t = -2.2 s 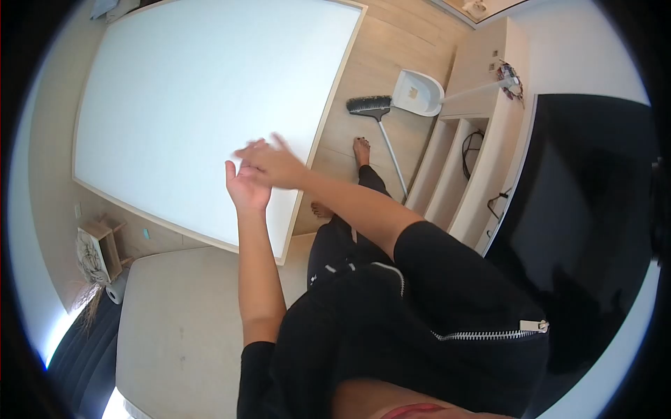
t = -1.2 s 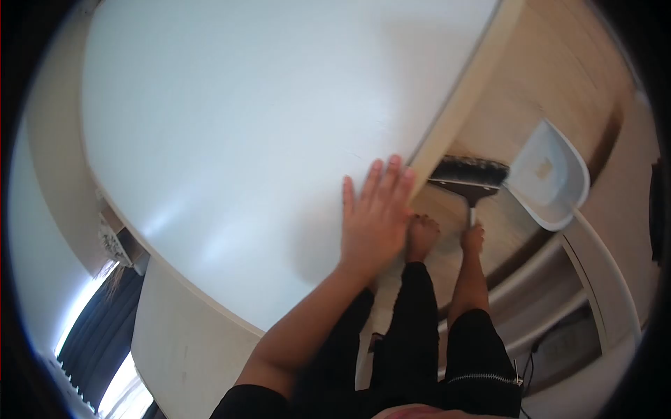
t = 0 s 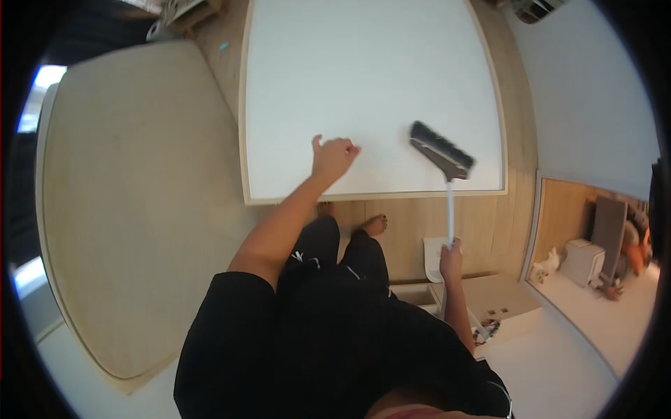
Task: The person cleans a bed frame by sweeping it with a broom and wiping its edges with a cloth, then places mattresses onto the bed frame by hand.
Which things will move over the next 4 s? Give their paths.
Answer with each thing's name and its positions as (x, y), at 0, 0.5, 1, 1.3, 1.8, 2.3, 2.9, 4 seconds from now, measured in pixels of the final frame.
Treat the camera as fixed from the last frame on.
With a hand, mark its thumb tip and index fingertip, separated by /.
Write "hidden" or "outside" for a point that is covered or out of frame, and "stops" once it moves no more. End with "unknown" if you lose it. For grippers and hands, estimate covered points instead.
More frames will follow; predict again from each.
broom with black bristles and white handle: (450, 199) (324, 177) (305, 188) (456, 192) (328, 174) (390, 160) (415, 153) (287, 111)
left hand: (358, 148)/(349, 155) (213, 165)/(219, 165) (240, 187)/(246, 189) (268, 165)/(273, 166) (268, 175)/(272, 177) (277, 158)/(280, 161) (261, 189)/(264, 192) (257, 168)/(261, 171)
right hand: (449, 245)/(460, 234) (354, 203)/(349, 188) (324, 200)/(319, 188) (477, 218)/(472, 204) (353, 178)/(340, 168) (417, 175)/(408, 163) (429, 165)/(428, 157) (300, 100)/(293, 99)

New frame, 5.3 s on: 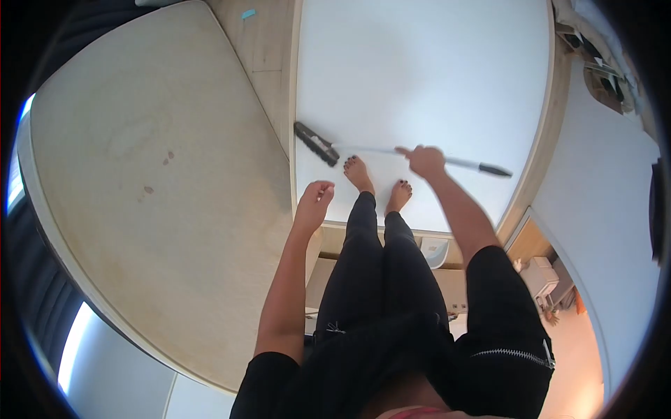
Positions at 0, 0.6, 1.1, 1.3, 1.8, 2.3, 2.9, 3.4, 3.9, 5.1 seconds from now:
broom with black bristles and white handle: (374, 150) (467, 167) (389, 141) (378, 109) outside (525, 141) outside outside (524, 29) (543, 28)
left hand: (332, 190)/(331, 186) (334, 163)/(334, 160) (329, 144)/(325, 137) (307, 131)/(304, 127) (355, 77)/(352, 77) (395, 51)/(390, 52) outside outside outside unknown
right hand: (411, 158)/(399, 148) (486, 214)/(488, 199) (433, 162)/(423, 151) (411, 108)/(402, 100) outside (540, 181)/(540, 176) (455, 4)/outside outside (547, 54)/(546, 55) (563, 47)/(562, 51)

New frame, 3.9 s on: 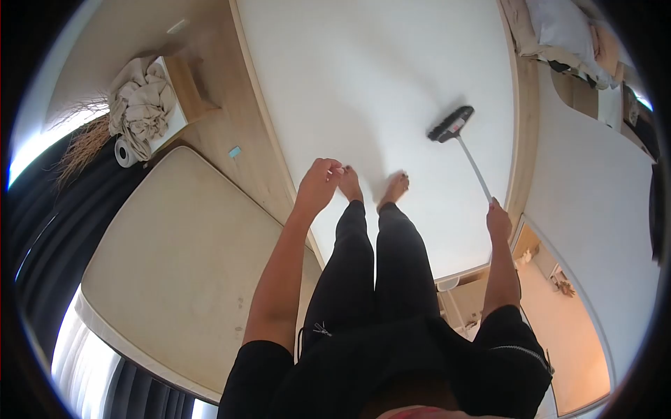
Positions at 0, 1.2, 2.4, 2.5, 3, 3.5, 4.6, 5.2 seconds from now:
broom with black bristles and white handle: (477, 171) (501, 141) outside outside outside (509, 50) (527, 12) (549, 73)
left hand: (340, 170)/(338, 165) (368, 66)/(366, 66) (286, 16)/(286, 19) (292, 10)/(292, 14) (317, 6)/(315, 10) outside/(438, 1) (474, 21)/(468, 21) (508, 17)/(501, 17)
right hand: (493, 204)/(494, 196) (516, 173)/(517, 169) outside outside outside (527, 81)/(524, 78) (537, 33)/(533, 30) (558, 110)/(556, 104)

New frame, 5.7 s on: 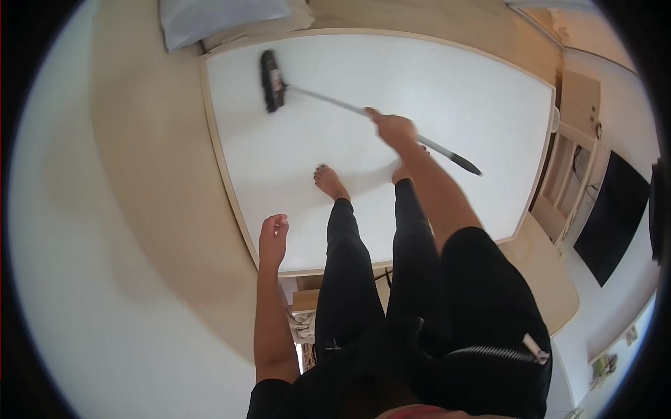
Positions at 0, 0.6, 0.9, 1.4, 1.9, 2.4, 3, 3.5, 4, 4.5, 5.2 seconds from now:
broom with black bristles and white handle: (335, 102) (502, 119) (447, 128) (550, 124) (529, 131) (571, 133) (555, 117) (583, 130) (578, 175) (582, 174) (595, 126)
left hand: (285, 220)/(285, 217) (398, 182)/(394, 179) (446, 163)/(439, 160) (498, 158)/(492, 154) (540, 136)/(538, 130) (553, 127)/(548, 124) (556, 94)/(550, 92) (559, 109)/(553, 106) (587, 138)/(583, 135) (585, 132)/(581, 130) (596, 121)/(593, 120)
right hand: (384, 124)/(369, 111) (526, 154)/(523, 140) (468, 142)/(458, 132) (566, 149)/(561, 141) (542, 153)/(537, 144) (578, 158)/(575, 149) (565, 139)/(561, 133) (591, 146)/(587, 143) (581, 202)/(576, 200) (581, 183)/(582, 187) (599, 143)/(594, 142)

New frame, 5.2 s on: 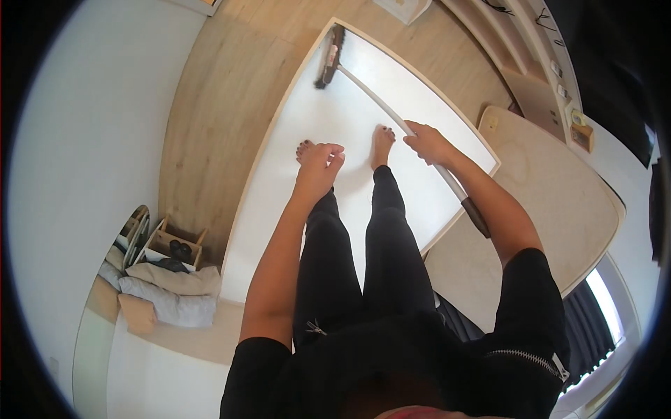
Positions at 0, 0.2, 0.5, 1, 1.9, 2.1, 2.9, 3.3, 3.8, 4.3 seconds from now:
broom with black bristles and white handle: (379, 101) (378, 96) (404, 119) (414, 107) (423, 86) (434, 121) (385, 121) (408, 75) (430, 127) (415, 96)
left hand: (340, 157)/(339, 150) (341, 155)/(338, 150) (361, 162)/(358, 158) (378, 156)/(373, 152) (376, 162)/(371, 159) (378, 158)/(373, 155) (356, 165)/(352, 162) (356, 139)/(351, 135) (371, 145)/(366, 142) (400, 147)/(394, 143)
right hand: (408, 138)/(405, 133) (410, 134)/(405, 126) (439, 170)/(437, 159) (451, 164)/(449, 152) (451, 144)/(452, 127) (461, 171)/(457, 164) (429, 138)/(431, 139) (454, 99)/(452, 104) (469, 184)/(459, 163) (427, 131)/(424, 111)

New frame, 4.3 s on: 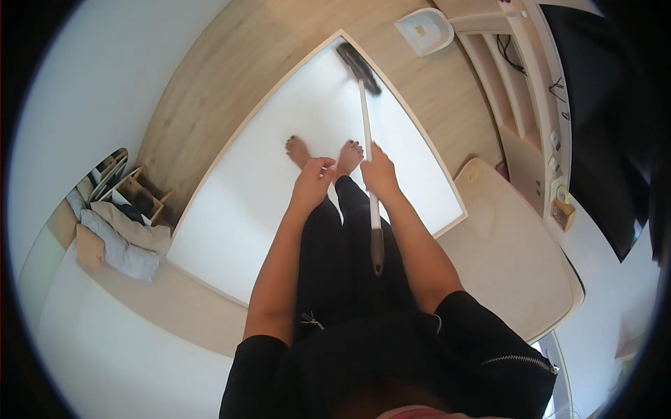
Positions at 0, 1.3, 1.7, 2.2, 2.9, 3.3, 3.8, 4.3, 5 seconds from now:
broom with black bristles and white handle: (367, 126) (397, 122) (423, 115) (407, 66) (409, 4) outside outside (399, 1) (399, 1)
multicolored fringed cloth: hidden outside outside outside outside outside outside outside (357, 68)
left hand: (333, 169)/(331, 164) (313, 142)/(311, 138) (371, 143)/(367, 138) (315, 79)/(314, 75) (315, 44)/(312, 41) (356, 44)/(351, 42) (381, 46)/(376, 44) (387, 41)/(378, 43) (379, 107)/(377, 109)
right hand: (366, 161)/(374, 142) (411, 150)/(411, 133) (452, 174)/(451, 150) (444, 113)/(443, 98) outside outside outside outside (357, 53)/(348, 59)

